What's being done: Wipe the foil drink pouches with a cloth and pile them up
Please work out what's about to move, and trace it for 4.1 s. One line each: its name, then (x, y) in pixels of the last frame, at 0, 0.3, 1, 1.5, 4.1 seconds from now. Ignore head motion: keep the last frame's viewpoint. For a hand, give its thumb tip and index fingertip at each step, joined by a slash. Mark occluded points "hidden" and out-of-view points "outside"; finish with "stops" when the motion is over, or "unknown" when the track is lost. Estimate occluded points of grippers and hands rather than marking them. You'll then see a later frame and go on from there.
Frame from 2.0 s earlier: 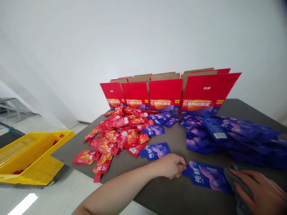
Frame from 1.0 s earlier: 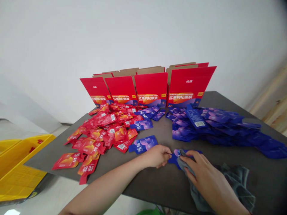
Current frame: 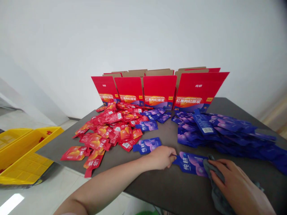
grey cloth: (217, 191) (217, 187) (217, 180) (217, 180) (199, 181)
blue foil pouch: (193, 164) (195, 157) (205, 123) (207, 127) (207, 127)
blue foil pouch: (148, 146) (148, 146) (148, 146) (148, 146) (180, 161)
left hand: (175, 159)/(176, 163) (178, 148)/(179, 152) (202, 109)/(202, 111) (205, 119)/(202, 114) (177, 157)/(182, 151)

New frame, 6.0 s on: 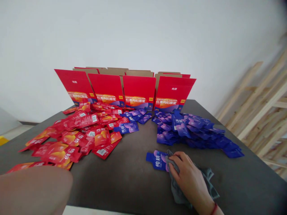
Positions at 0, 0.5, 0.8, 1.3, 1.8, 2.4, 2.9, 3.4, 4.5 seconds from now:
grey cloth: (184, 188) (182, 186) (183, 187) (182, 185) (184, 182) (182, 181) (188, 180) (198, 175) (195, 181)
blue foil pouch: (161, 161) (159, 162) (161, 161) (165, 164) (168, 165) (168, 165) (163, 164) (173, 164) (167, 172)
right hand: (172, 164)/(170, 160) (172, 164)/(169, 161) (172, 165)/(169, 161) (172, 164)/(170, 158) (180, 163)/(178, 158) (177, 172)/(175, 166) (166, 159)/(163, 156) (192, 161)/(191, 154) (178, 174)/(168, 166)

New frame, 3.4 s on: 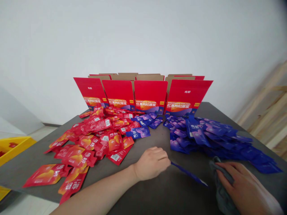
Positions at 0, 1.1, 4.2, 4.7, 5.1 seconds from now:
grey cloth: (223, 191) (220, 197) hidden hidden hidden
blue foil pouch: (189, 174) (183, 182) (199, 132) stops
blue foil pouch: (139, 133) (139, 133) (139, 133) (143, 146) (146, 157)
blue foil pouch: (156, 123) (156, 123) (156, 123) (158, 122) (160, 133)
left hand: (171, 165)/(168, 166) (173, 183)/(168, 181) (188, 119)/(187, 117) (161, 124)/(155, 117) (164, 141)/(159, 130)
right hand: (214, 173)/(212, 165) (197, 187)/(185, 177) unknown

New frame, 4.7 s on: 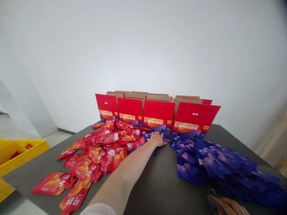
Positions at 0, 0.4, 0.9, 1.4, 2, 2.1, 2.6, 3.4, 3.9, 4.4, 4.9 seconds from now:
blue foil pouch: (147, 166) (150, 181) (147, 187) (183, 208) (180, 205) (182, 205) (181, 203) (188, 200) (190, 207) (187, 206) (180, 208)
blue foil pouch: hidden (162, 150) (164, 161) stops
blue foil pouch: hidden (141, 155) (142, 162) (143, 172) stops
blue foil pouch: (165, 140) (167, 155) (166, 166) stops
left hand: (168, 143)/(162, 134) (171, 164)/(166, 150) (156, 168)/(158, 161) outside/(168, 186) (168, 201)/(165, 192) (168, 196)/(165, 191) (171, 193)/(169, 192) (173, 192)/(174, 187) (176, 213)/(173, 212) (174, 211)/(173, 211) (174, 209)/(170, 207)

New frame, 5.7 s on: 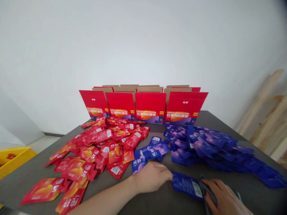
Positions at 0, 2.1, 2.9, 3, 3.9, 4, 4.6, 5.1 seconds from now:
grey cloth: (209, 197) (211, 202) (205, 207) (206, 204) (201, 199) (190, 201) (214, 206) (212, 210)
blue foil pouch: (159, 150) (171, 164) (182, 192) (184, 191) (185, 187) (179, 187) (187, 187) (187, 187)
left hand: (170, 180)/(171, 182) (165, 177)/(164, 175) (170, 200)/(165, 180) (173, 202)/(167, 182) (175, 195)/(171, 179) stops
right hand: (208, 191)/(202, 182) (209, 205)/(207, 181) (211, 203)/(195, 186) (211, 200)/(198, 183) (203, 192)/(194, 178) (193, 190)/(181, 178) (214, 200)/(204, 184) (218, 210)/(203, 194)

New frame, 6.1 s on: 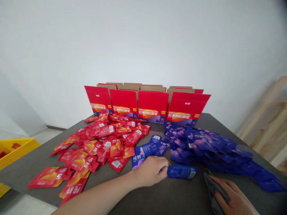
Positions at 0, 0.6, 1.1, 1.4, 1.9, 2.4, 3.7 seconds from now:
grey cloth: (214, 192) (209, 189) (211, 192) (211, 197) (211, 194) (206, 201) (195, 207)
blue foil pouch: (182, 172) (190, 132) (207, 137) hidden hidden hidden hidden
blue foil pouch: (148, 149) (154, 146) (158, 144) (161, 143) (161, 147) (181, 181) (180, 189)
left hand: (169, 171)/(169, 173) (202, 118)/(197, 121) (209, 126)/(206, 125) (163, 149)/(160, 143) (158, 144)/(159, 143) (178, 182)/(175, 182) (171, 185)/(172, 177)
right hand: (216, 189)/(208, 177) (213, 190)/(207, 177) (214, 191)/(208, 177) (212, 190)/(206, 176) (213, 192)/(208, 177) (209, 199)/(198, 181) (204, 213)/(188, 191)

